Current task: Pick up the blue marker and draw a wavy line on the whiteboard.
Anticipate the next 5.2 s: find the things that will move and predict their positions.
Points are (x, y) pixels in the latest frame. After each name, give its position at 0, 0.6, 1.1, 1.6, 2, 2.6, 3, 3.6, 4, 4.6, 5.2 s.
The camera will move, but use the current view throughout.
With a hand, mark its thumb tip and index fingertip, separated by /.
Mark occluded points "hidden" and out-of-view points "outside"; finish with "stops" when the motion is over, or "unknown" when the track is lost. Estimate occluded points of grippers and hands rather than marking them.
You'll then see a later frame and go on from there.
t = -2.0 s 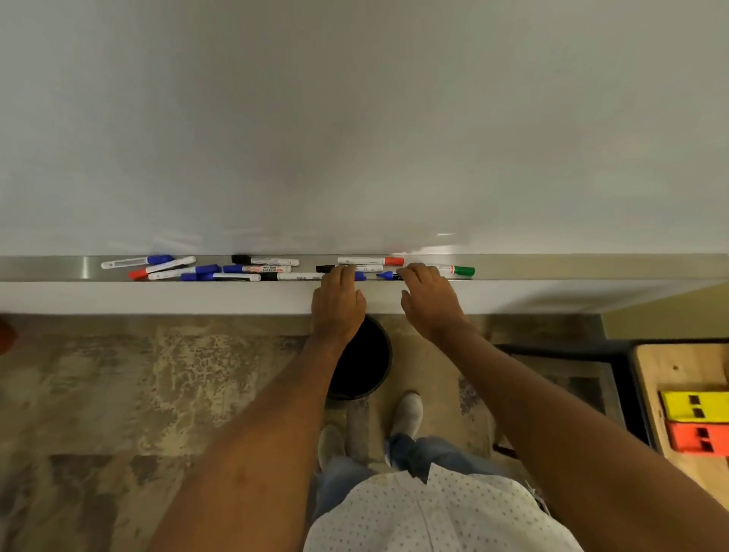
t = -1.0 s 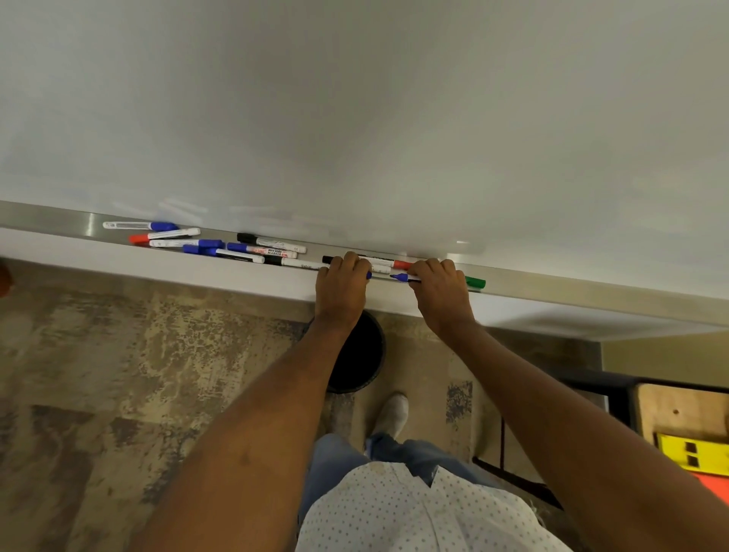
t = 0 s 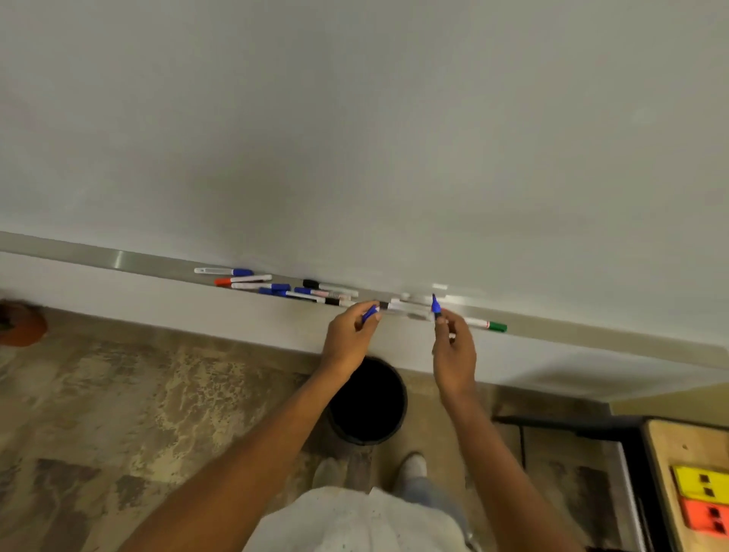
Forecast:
blue marker with black label: (441, 318) (436, 222) (514, 13) outside outside outside outside (460, 38) (443, 111) (458, 203) (459, 277)
blue marker cap: (370, 312) (334, 176) outside outside outside outside outside outside outside (345, 6) (375, 266)
left hand: (374, 311)/(374, 299) (341, 180)/(339, 169) outside outside outside outside outside outside outside outside (377, 250)/(388, 253)
right hand: (444, 318)/(439, 309) (456, 236)/(457, 222) outside outside outside outside outside (459, 30)/(476, 10) (443, 103)/(455, 86) (447, 201)/(455, 195) (445, 280)/(443, 271)

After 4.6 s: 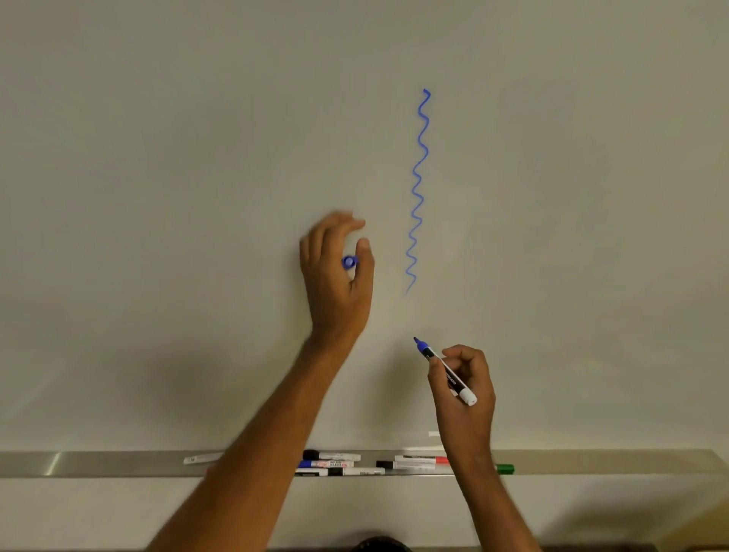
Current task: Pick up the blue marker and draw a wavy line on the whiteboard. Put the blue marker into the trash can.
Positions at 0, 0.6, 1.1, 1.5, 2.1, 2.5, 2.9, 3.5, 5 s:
blue marker with black label: (447, 372) (454, 433) (446, 466) (437, 466) (366, 469) (271, 469) (197, 480) (180, 474) (168, 468)
blue marker cap: (349, 262) (381, 429) (403, 452) (404, 456) (341, 462) (246, 464) (167, 475) (157, 467) (150, 464)
left hand: (353, 252)/(358, 239) (381, 413)/(391, 414) (397, 437)/(411, 435) (397, 446)/(408, 436) (331, 454)/(332, 453) (239, 459)/(237, 458) (169, 473)/(164, 473) (161, 471)/(148, 459) (199, 470)/(207, 450)
right hand: (436, 368)/(441, 363) (449, 434)/(445, 426) (447, 466)/(445, 454) (446, 472)/(435, 453) (368, 473)/(364, 467) (266, 469)/(263, 467) (207, 482)/(205, 470) (186, 476)/(183, 473) (218, 459)/(218, 451)

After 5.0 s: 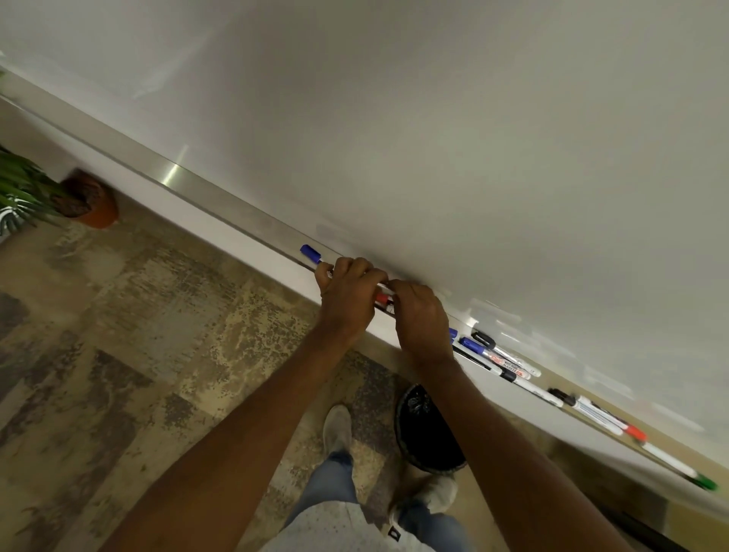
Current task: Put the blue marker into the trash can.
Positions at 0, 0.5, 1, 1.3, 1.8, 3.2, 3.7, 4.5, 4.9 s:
blue marker with white barrel: (385, 288) (566, 358) outside outside outside hidden hidden hidden hidden
blue marker cap: hidden hidden (715, 450) outside outside hidden hidden hidden hidden
left hand: (369, 297)/(383, 280) (497, 343)/(496, 331) outside outside outside unknown
right hand: (398, 303)/(395, 289) (537, 375)/(549, 376) outside outside outside unknown

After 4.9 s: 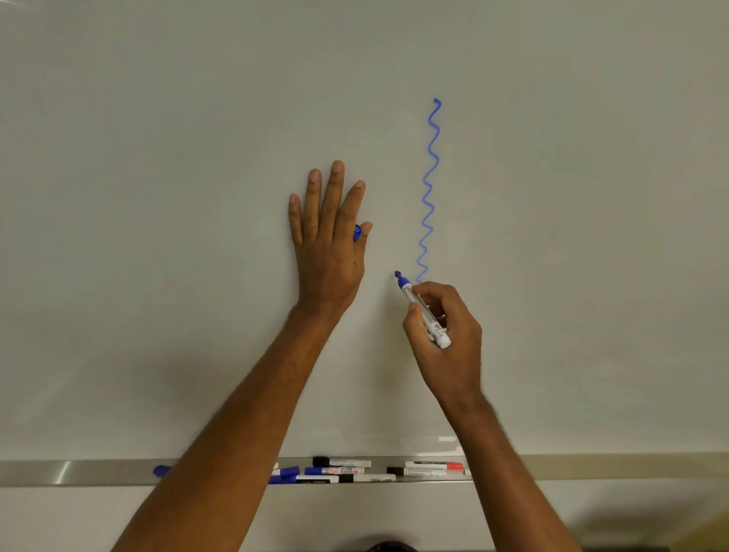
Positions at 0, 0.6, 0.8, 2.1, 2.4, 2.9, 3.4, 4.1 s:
blue marker with white barrel: (423, 310) (409, 413) (405, 441) outside outside outside outside outside
blue marker cap: (357, 232) (350, 375) (361, 408) (396, 547) outside outside outside hidden
left hand: (362, 217)/(351, 187) (340, 366)/(366, 373) (351, 399)/(382, 405) (389, 542)/(393, 530) outside outside outside outside
right hand: (415, 310)/(415, 294) (407, 421)/(406, 407) (405, 449)/(404, 433) outside outside outside outside outside

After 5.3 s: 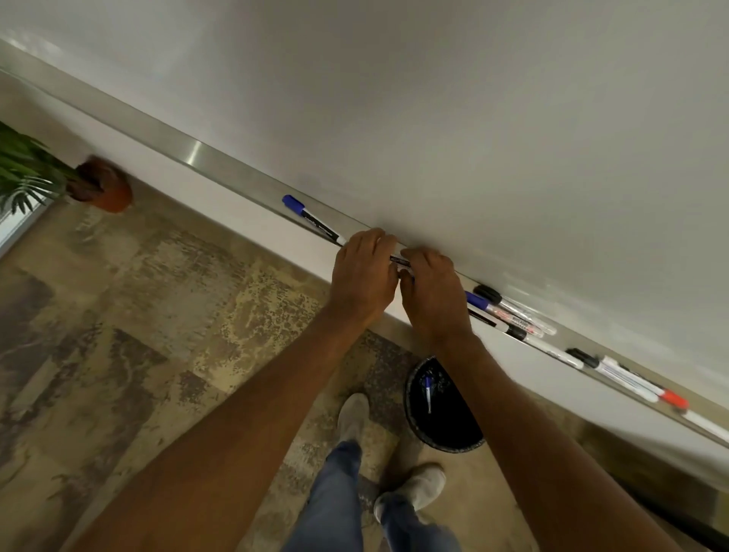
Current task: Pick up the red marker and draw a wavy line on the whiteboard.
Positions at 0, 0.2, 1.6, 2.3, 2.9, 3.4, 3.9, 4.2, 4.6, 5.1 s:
red marker: (399, 261) (398, 261) (485, 386) (617, 457) (646, 468) (673, 465) outside hidden hidden hidden
red marker cap: hidden hidden (480, 356) hidden hidden outside outside hidden hidden hidden
left hand: (387, 270)/(388, 246) (379, 273)/(386, 251) (491, 360)/(494, 355) (646, 438)/(673, 500) (680, 446)/(720, 517) (726, 432)/outside outside unknown
right hand: (411, 277)/(408, 258) (412, 281)/(406, 256) (497, 416)/(491, 398) (656, 492)/(600, 479) (684, 506)/(652, 479) outside/(678, 487) unknown

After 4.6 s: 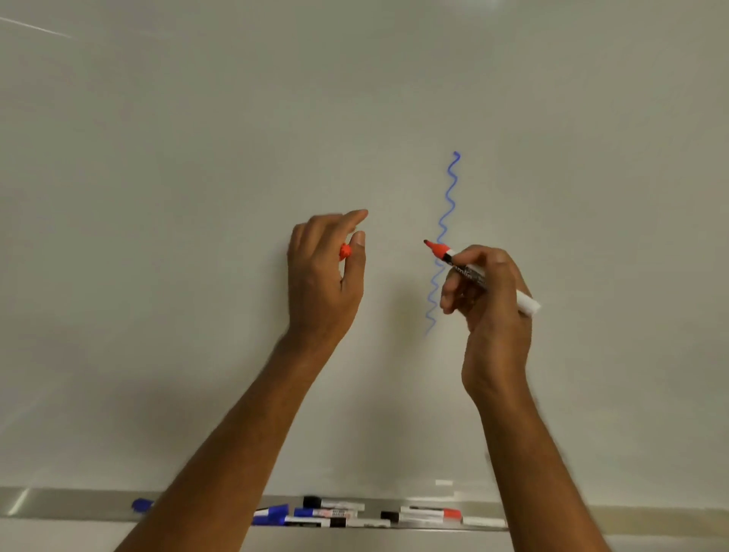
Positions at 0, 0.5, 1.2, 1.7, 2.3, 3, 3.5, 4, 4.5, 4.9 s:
red marker: (483, 279) (450, 198) (427, 298) (417, 350) (434, 433) outside outside outside outside outside
red marker cap: (345, 250) (363, 238) (364, 243) (364, 275) (349, 388) (383, 527) outside outside outside outside
left hand: (355, 231)/(360, 210) (367, 222)/(355, 183) (365, 224)/(354, 188) (365, 256)/(358, 223) (361, 375)/(367, 376) (374, 505)/(394, 521) outside outside outside outside
right hand: (483, 257)/(459, 256) (442, 190)/(452, 177) (419, 292)/(423, 281) (407, 347)/(416, 336) (423, 435)/(426, 422) outside/(415, 543) outside outside outside outside

